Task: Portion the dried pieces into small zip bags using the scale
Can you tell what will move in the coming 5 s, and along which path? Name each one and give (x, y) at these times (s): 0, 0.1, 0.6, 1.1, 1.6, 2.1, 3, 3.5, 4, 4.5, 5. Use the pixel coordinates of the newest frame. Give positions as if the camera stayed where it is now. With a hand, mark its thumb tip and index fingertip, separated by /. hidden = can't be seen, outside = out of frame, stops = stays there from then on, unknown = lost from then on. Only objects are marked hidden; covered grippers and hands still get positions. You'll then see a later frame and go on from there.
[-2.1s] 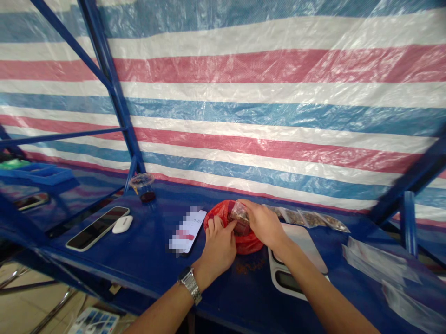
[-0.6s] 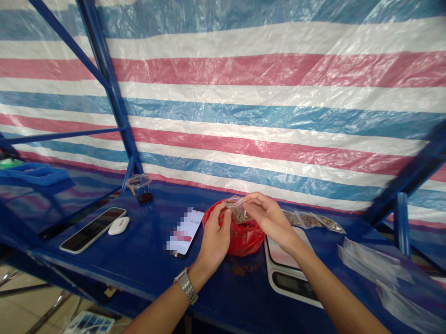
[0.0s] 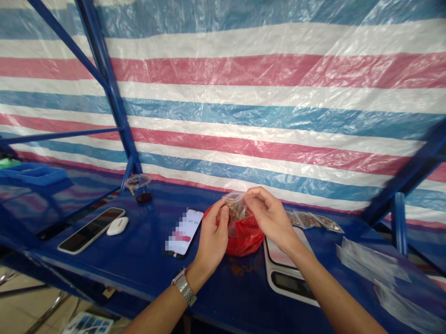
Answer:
small zip bag of dried pieces: (236, 208) (236, 209) (231, 215) (232, 217) (232, 220) (233, 223) (286, 246) (286, 246) (286, 246) (286, 246) (282, 235)
left hand: (228, 206)/(233, 199) (226, 206)/(232, 200) (223, 205)/(229, 204) (226, 206)/(232, 206) (228, 207)/(231, 208) (230, 210)/(232, 212) (213, 201)/(219, 205) (216, 203)/(222, 208) (222, 205)/(227, 211) (224, 204)/(229, 212) (240, 217)/(245, 223)
right hand: (244, 196)/(245, 200) (244, 197)/(245, 202) (237, 204)/(237, 209) (235, 206)/(235, 211) (234, 208)/(233, 214) (232, 211)/(231, 215) (287, 221)/(282, 221) (344, 221)/(336, 219) (334, 218)/(324, 217) (298, 229)/(295, 230) (282, 233)/(280, 224)

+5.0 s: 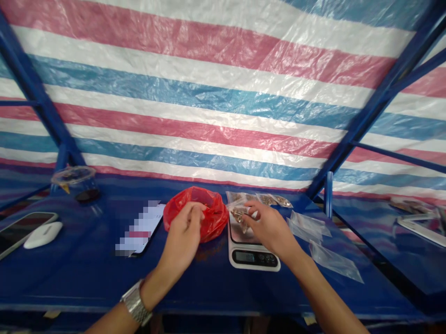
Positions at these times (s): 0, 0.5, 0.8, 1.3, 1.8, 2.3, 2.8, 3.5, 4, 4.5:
small zip bag of dried pieces: (242, 217) (215, 213) (212, 220) (213, 220) (207, 204) stops
left hand: (199, 205)/(206, 211) (212, 212)/(215, 216) (216, 216)/(219, 224) (208, 216)/(206, 223) (192, 196)/(194, 198) (204, 210)/(211, 206) (205, 207)/(215, 204) (210, 212)/(215, 206) (208, 213)/(213, 205) (205, 213)/(213, 210)
right hand: (241, 215)/(240, 208) (222, 211)/(218, 208) (211, 210)/(212, 217) (216, 219)/(218, 228) (211, 206)/(217, 193) (206, 201)/(212, 193) (210, 204)/(211, 197) (210, 205)/(208, 199) stops

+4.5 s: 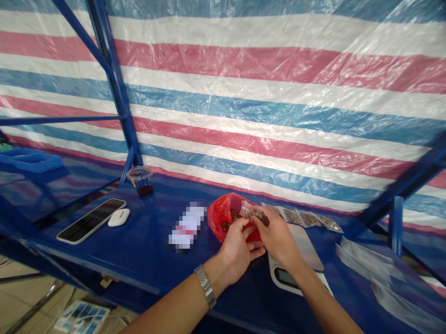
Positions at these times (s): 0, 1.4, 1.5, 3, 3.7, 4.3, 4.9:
small zip bag of dried pieces: (252, 212) (246, 214) (247, 214) (303, 245) (303, 245) (303, 245) (228, 208)
left hand: (248, 221)/(257, 220) (255, 227)/(259, 219) (254, 226)/(262, 222) (266, 229)/(266, 216) (261, 229)/(263, 215) (282, 240)/(273, 223) (236, 211)/(234, 196)
right hand: (254, 215)/(249, 209) (247, 206)/(242, 211) (247, 208)/(242, 212) (330, 230)/(320, 226) (306, 223)/(303, 222) (302, 222)/(296, 217) (245, 217)/(244, 219)

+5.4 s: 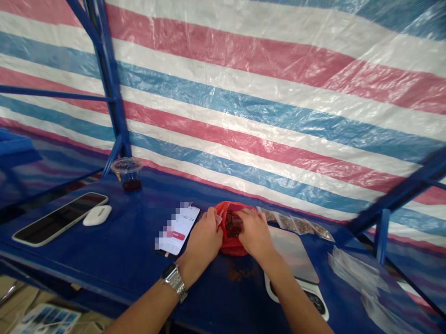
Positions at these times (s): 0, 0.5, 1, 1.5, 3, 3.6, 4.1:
small zip bag of dried pieces: (217, 219) (224, 218) (246, 218) (242, 218) (296, 251) stops
left hand: (216, 227)/(220, 218) (228, 218)/(228, 213) (240, 222)/(244, 210) (242, 219)/(243, 217) (283, 242)/(283, 214) (274, 237)/(279, 218) (272, 229)/(279, 213)
right hand: (245, 228)/(233, 215) (249, 229)/(239, 216) (260, 222)/(247, 210) (259, 220)/(243, 210) (318, 239)/(309, 231) (337, 237)/(323, 232) (308, 238)/(302, 240)

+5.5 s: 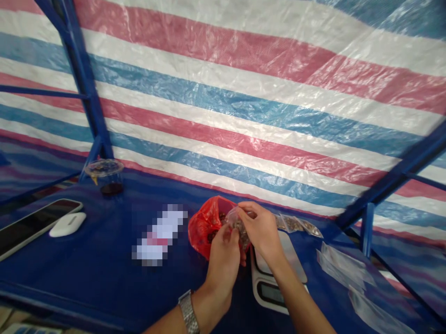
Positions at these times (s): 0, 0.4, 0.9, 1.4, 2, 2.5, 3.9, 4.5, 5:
small zip bag of dried pieces: (237, 225) (228, 223) (229, 225) (233, 216) (273, 251) (273, 251) (266, 246) (255, 241) (254, 239)
left hand: (245, 223)/(243, 228) (237, 216)/(239, 228) (235, 216)/(236, 227) (238, 217)/(236, 206) (254, 233)/(246, 216) (249, 224)/(245, 215) (271, 235)/(268, 233) (260, 234)/(260, 231) (257, 229)/(258, 231)
right hand: (240, 208)/(236, 207) (230, 207)/(227, 206) (232, 211)/(227, 209) (246, 214)/(244, 207) (293, 236)/(287, 227) (319, 238)/(311, 231) (280, 233)/(280, 224) (267, 227)/(266, 219) (262, 228)/(262, 215)

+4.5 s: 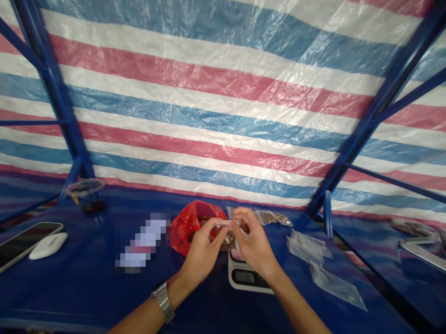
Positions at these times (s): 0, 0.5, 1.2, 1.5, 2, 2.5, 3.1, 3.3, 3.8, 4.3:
small zip bag of dried pieces: (226, 235) (225, 233) (274, 215) (268, 219) stops
empty small zip bag: hidden hidden hidden hidden (299, 243) (239, 228) (202, 228) (176, 223) (185, 230) (181, 226)
left hand: (227, 227)/(230, 226) (224, 223)/(227, 225) (218, 218)/(218, 207) (218, 217)/(219, 207) (239, 237)/(246, 239) (243, 245)/(235, 215) (207, 228)/(209, 215) (184, 218)/(188, 216) (182, 231)/(183, 233) (182, 224)/(186, 223)
right hand: (232, 220)/(233, 214) (228, 222)/(229, 211) (268, 209)/(271, 205) (285, 218)/(281, 214) (308, 240)/(305, 233) (239, 225)/(240, 215) (217, 213)/(217, 205) (210, 217)/(208, 216) (216, 235)/(207, 225) (219, 238)/(215, 230)

